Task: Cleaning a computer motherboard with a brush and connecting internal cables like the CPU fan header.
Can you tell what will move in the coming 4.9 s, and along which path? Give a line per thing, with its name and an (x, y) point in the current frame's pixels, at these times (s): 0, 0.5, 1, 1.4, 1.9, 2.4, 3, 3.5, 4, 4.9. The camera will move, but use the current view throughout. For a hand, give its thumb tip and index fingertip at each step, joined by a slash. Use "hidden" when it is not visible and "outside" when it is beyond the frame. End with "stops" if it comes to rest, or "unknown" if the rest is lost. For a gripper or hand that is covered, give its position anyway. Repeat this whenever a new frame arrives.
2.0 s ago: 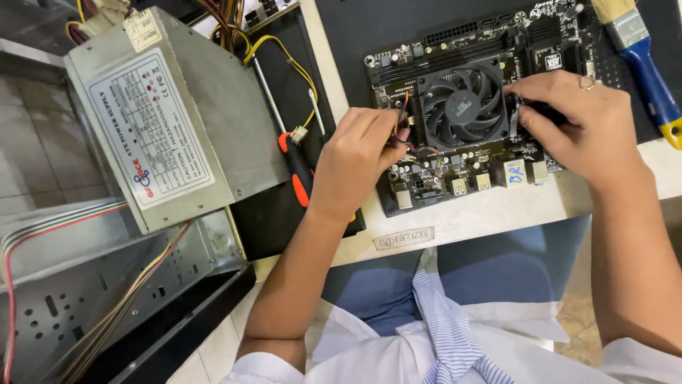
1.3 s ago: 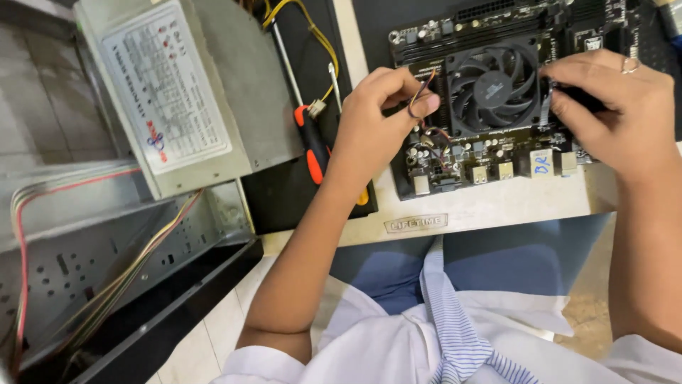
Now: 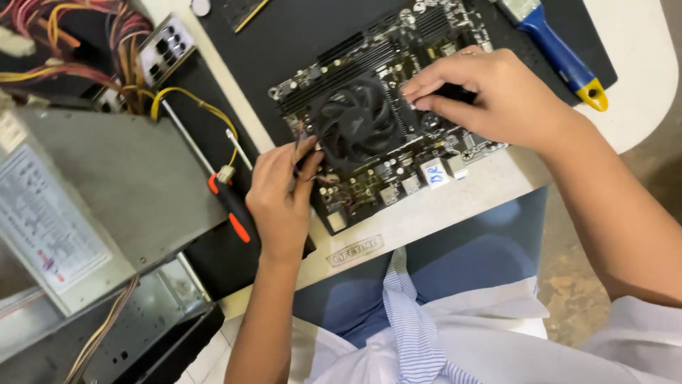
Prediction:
black CPU cooler fan with heatsink: (356, 124) (352, 125) (353, 127) (361, 123) (366, 124) (367, 124) (367, 125) (370, 125) (359, 132) (360, 125)
right hand: (423, 106)/(406, 93) (415, 103)/(413, 100) (414, 108)/(407, 94) (424, 106)/(415, 92) (424, 104)/(410, 85) (430, 103)/(417, 85) (425, 105)/(414, 91) (428, 110)/(418, 92) (448, 97)/(412, 96) (421, 107)/(403, 96)

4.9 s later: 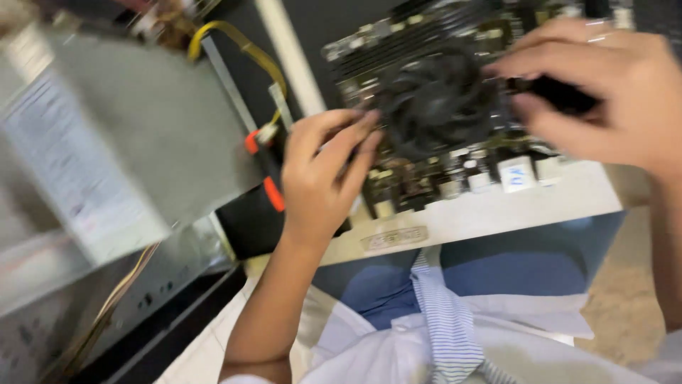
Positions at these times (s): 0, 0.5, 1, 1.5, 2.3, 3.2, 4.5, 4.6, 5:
black CPU cooler fan with heatsink: (435, 103) (461, 91) (443, 105) (404, 101) (425, 85) (455, 77) hidden hidden (396, 111)
left hand: (374, 135)/(373, 120) (376, 122)/(363, 142) (372, 122)/(361, 108) (350, 147)/(358, 134) (359, 141)/(361, 138) (373, 147)/(356, 156) (373, 148)/(372, 144) (376, 147)/(367, 149) (363, 148)/(364, 139)
right hand: (518, 91)/(496, 72) (527, 80)/(530, 87) unknown

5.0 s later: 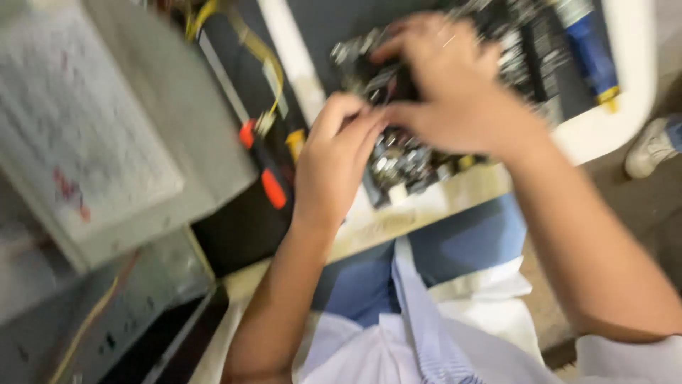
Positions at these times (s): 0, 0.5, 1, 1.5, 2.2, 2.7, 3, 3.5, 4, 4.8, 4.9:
black CPU cooler fan with heatsink: (410, 85) (417, 98) (448, 97) (444, 96) (442, 96) (442, 97) (437, 97) (432, 92) (434, 90) (431, 94) (429, 95)
left hand: (380, 120)/(383, 111) (367, 124)/(371, 116) (372, 127)/(374, 102) (392, 124)/(388, 119) (388, 125)/(385, 125) (385, 130)/(384, 137) (373, 141)/(383, 123) (369, 124)/(376, 99) (381, 102)/(359, 123) (375, 107)/(350, 81) (362, 105)/(354, 92)
right hand: (380, 115)/(379, 58) (381, 116)/(382, 76) (505, 74)/(497, 18) (492, 101)/(488, 71) (486, 90)/(481, 78) (488, 92)/(480, 78) (486, 92)/(480, 82) (479, 96)/(472, 84) (483, 107)/(481, 70) (482, 89)/(470, 79) (479, 93)/(465, 80)

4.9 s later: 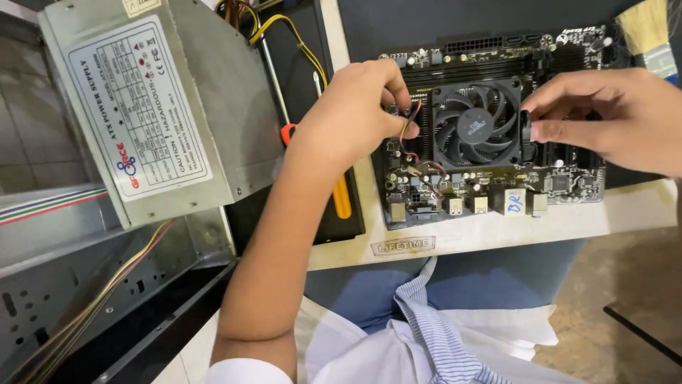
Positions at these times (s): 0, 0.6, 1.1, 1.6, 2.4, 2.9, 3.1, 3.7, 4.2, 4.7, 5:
left hand: (403, 125)/(398, 111) (398, 126)/(397, 122) (387, 134)/(397, 129) (408, 133)/(395, 142) (409, 132)/(401, 140) (405, 134)/(405, 133) (403, 129)/(406, 129) (401, 129)/(408, 128) (407, 130)/(404, 134) (399, 136)/(402, 142) (412, 139)/(417, 126)
right hand: (533, 133)/(521, 116) (528, 129)/(524, 112) (516, 136)/(525, 114) (531, 138)/(529, 110) (522, 129)/(528, 112) (524, 141)/(523, 114) (524, 138)/(522, 116) (510, 138)/(523, 112) (519, 137)/(529, 125) stops

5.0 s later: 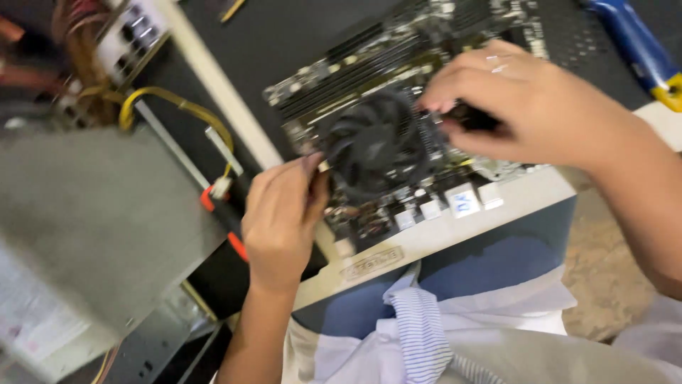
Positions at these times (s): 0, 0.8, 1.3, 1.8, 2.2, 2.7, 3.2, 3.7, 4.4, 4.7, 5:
black CPU cooler fan with heatsink: (375, 147) (360, 142) (362, 142) (384, 134) (386, 132) stops
left hand: (317, 173)/(314, 160) (312, 171)/(298, 171) (308, 168)/(302, 157) (322, 163)/(316, 144) (303, 167)/(305, 153) (306, 164)/(306, 162) (302, 165)/(302, 162) (311, 164)/(307, 155) stops
right hand: (443, 123)/(431, 106) (467, 97)/(455, 88) (444, 99)/(447, 92) (448, 119)/(436, 95) (437, 132)/(447, 102) (444, 116)/(453, 98) (444, 134)/(460, 95) (452, 129)/(452, 99) (457, 118)/(456, 100) (477, 113)/(458, 95) (466, 110)/(459, 99)

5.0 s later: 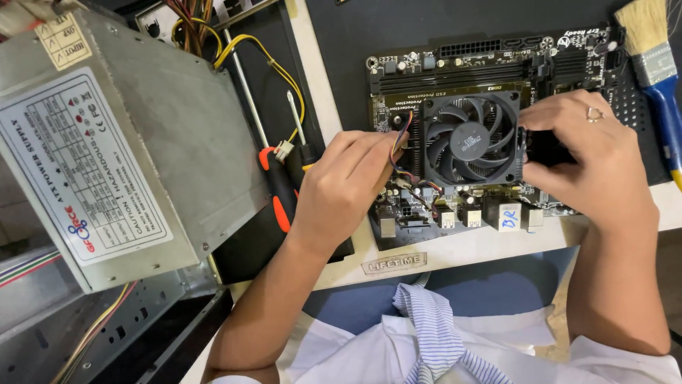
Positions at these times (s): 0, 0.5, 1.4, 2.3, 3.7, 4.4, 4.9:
black CPU cooler fan with heatsink: (469, 141) (471, 140) (475, 129) (475, 128) (461, 136) stops
left hand: (390, 148)/(392, 143) (395, 148)/(394, 151) (377, 140)/(395, 162) (396, 140)/(374, 161) (391, 155)/(394, 143) (389, 156)/(392, 150) (398, 155)/(402, 140)
right hand: (530, 144)/(530, 131) (523, 143)/(528, 138) (529, 129)/(536, 124) (520, 138)/(529, 121) (523, 153)/(519, 131) (527, 154)/(515, 131) (521, 153)/(515, 129)

